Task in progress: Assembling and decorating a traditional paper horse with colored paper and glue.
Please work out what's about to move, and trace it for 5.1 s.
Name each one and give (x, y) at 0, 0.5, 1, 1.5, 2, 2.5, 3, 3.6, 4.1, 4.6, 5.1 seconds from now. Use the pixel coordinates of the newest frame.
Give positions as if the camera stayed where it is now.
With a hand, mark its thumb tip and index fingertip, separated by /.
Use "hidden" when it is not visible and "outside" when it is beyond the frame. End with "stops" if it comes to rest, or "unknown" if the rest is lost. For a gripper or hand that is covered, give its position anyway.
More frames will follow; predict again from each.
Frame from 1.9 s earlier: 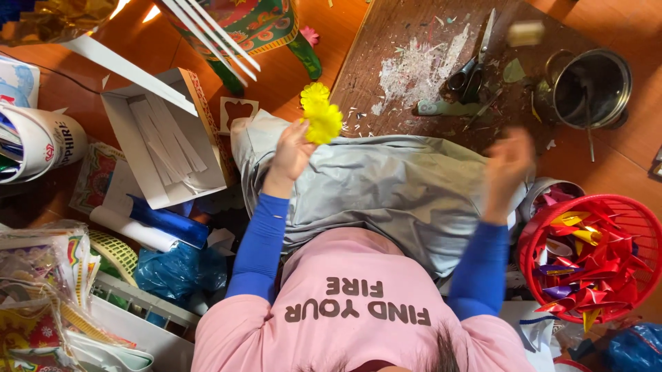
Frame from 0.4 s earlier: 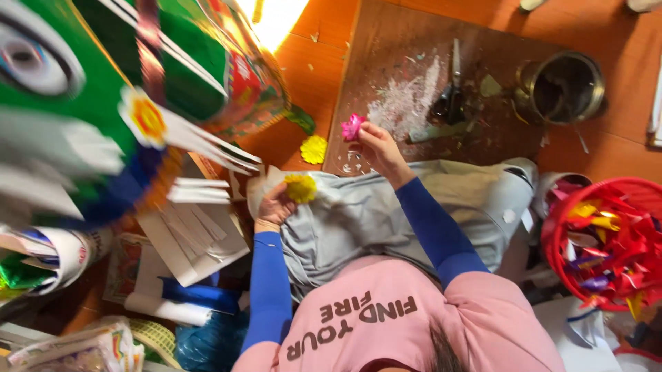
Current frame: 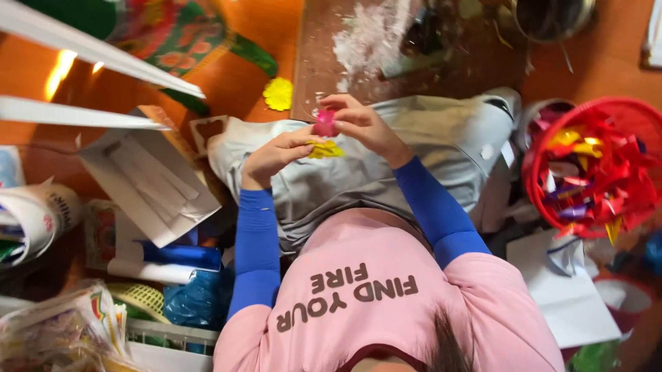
large yellow paper flower: (325, 150) (344, 160) (346, 168) (341, 166) (344, 153) (334, 150) (312, 129) (325, 129) (310, 128) (317, 132) (317, 109)
small pink paper flower: (325, 123) (355, 138) (355, 147) (351, 142) (354, 138) (368, 115) (369, 102) (321, 95) (329, 73) (333, 99) (318, 130)
small pink paper flower: hidden hidden hidden hidden hidden (347, 136) (306, 103) (314, 101) (304, 68) stops
left hand: (311, 151)/(327, 146) (331, 164)/(344, 159) (333, 174)/(352, 167) (327, 171)/(345, 164) (333, 161)/(348, 151) (323, 152)/(335, 144) (304, 134)/(315, 122) (314, 135)/(326, 127) (300, 135)/(310, 122) (306, 133)/(318, 124) (303, 113)/(317, 103)
right hand: (337, 125)/(332, 126) (481, 341)/(440, 355) (371, 142)/(373, 142) (351, 148)/(353, 149) (359, 140)/(363, 137) (371, 118)/(365, 120) (364, 116)/(368, 89) (324, 104)/(324, 101) (340, 80)/(334, 71) (342, 100)/(339, 91) (328, 134)/(331, 125)

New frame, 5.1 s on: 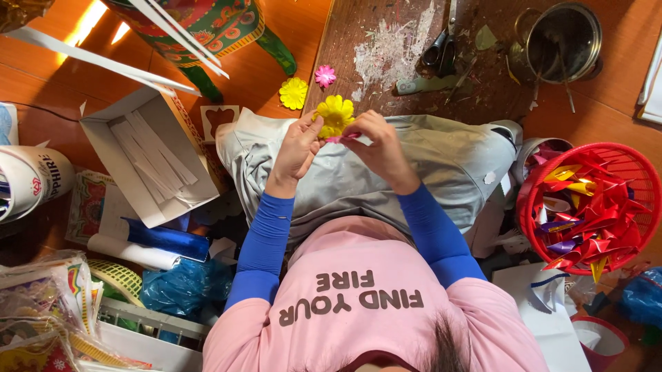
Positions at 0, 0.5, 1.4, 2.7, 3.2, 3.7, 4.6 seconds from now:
large yellow paper flower: (334, 115) (343, 124) (339, 124) (354, 115) (332, 125) (334, 127) (339, 122)
small pink paper flower: (341, 136) (338, 130) (338, 123) (348, 118) hidden hidden hidden
long glue brush: (539, 75) (539, 75) (539, 75) (539, 75) (539, 75) (539, 75) (540, 60)
left hand: (319, 116)/(334, 109) (328, 124)/(342, 117) (339, 131)/(340, 120) (329, 131)/(327, 113) (327, 124)/(330, 111) (322, 120)/(330, 117) (323, 114)/(334, 110)
right hand: (342, 141)/(347, 133) (341, 126)/(358, 96) (346, 126)/(354, 104) (352, 125)/(364, 93) (343, 136)/(355, 94) (389, 107)/(398, 84) (528, 91)/(531, 77)

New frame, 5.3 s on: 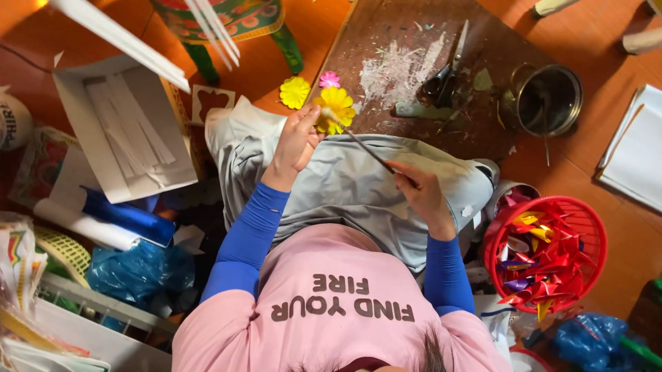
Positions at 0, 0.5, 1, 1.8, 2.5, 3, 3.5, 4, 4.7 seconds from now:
large yellow paper flower: (333, 111) (335, 110) (341, 112) (333, 119) (260, 66) hidden outside outside outside
long glue brush: (362, 145) (371, 142) (498, 95) (539, 118) stops
left hand: (315, 107)/(325, 103) (318, 107)/(326, 105) (323, 104)/(337, 102) (313, 105)/(334, 99) (244, 91)/(229, 81) unknown
right hand: (398, 177)/(389, 163) (402, 175)/(395, 161) (494, 144)/(496, 129) (354, 130)/(337, 127) (274, 113)/(257, 84) unknown

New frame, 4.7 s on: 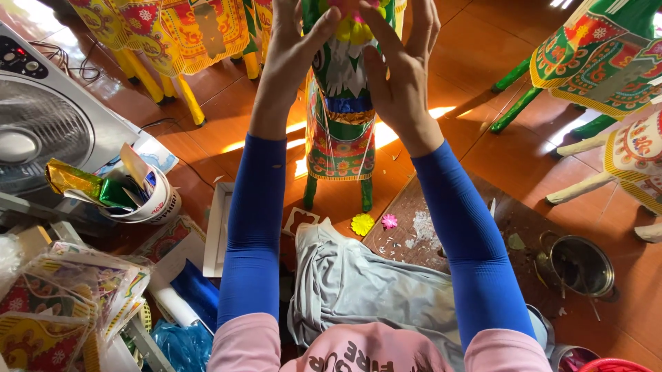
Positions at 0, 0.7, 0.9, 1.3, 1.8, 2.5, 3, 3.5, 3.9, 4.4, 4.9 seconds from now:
large yellow paper flower: (355, 21) (361, 16) (356, 22) (292, 38) (160, 73) hidden hidden hidden hidden hidden hidden
small pink paper flower: (356, 12) (363, 9) (331, 16) (291, 25) (154, 69) hidden hidden hidden hidden hidden hidden
green paper horse: (343, 122) (343, 122) (343, 122) (323, 113) (310, 94) (470, 16) (480, 32) (487, 42) (507, 180) stops
left hand: (334, 20)/outside (330, 16)/outside (306, 40)/outside (297, 183)/(295, 161) (330, 151)/(322, 128) (374, 183)/(369, 186) (378, 178)/(373, 182) (380, 175)/(374, 179) (379, 186)/(370, 187) (375, 312)/(378, 300) (384, 355)/(402, 345)
right hand: (374, 46)/(370, 7) (384, 61)/(366, 38) (422, 73)/(416, 54) (368, 185)/(368, 172) (350, 191)/(348, 182) (445, 86)/(447, 79) unknown

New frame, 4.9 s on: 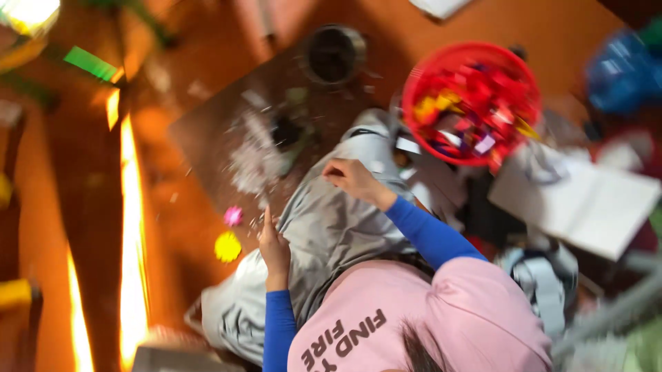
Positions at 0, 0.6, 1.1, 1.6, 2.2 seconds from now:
left hand: (276, 228)/(272, 209) (214, 272)/(205, 269) (218, 345)/(204, 349) (50, 311)/(22, 326) outside
right hand: (327, 179)/(325, 175) (301, 189)/(292, 190) (274, 214)/(268, 212) (264, 212)/(249, 200) (265, 210)/(251, 198)

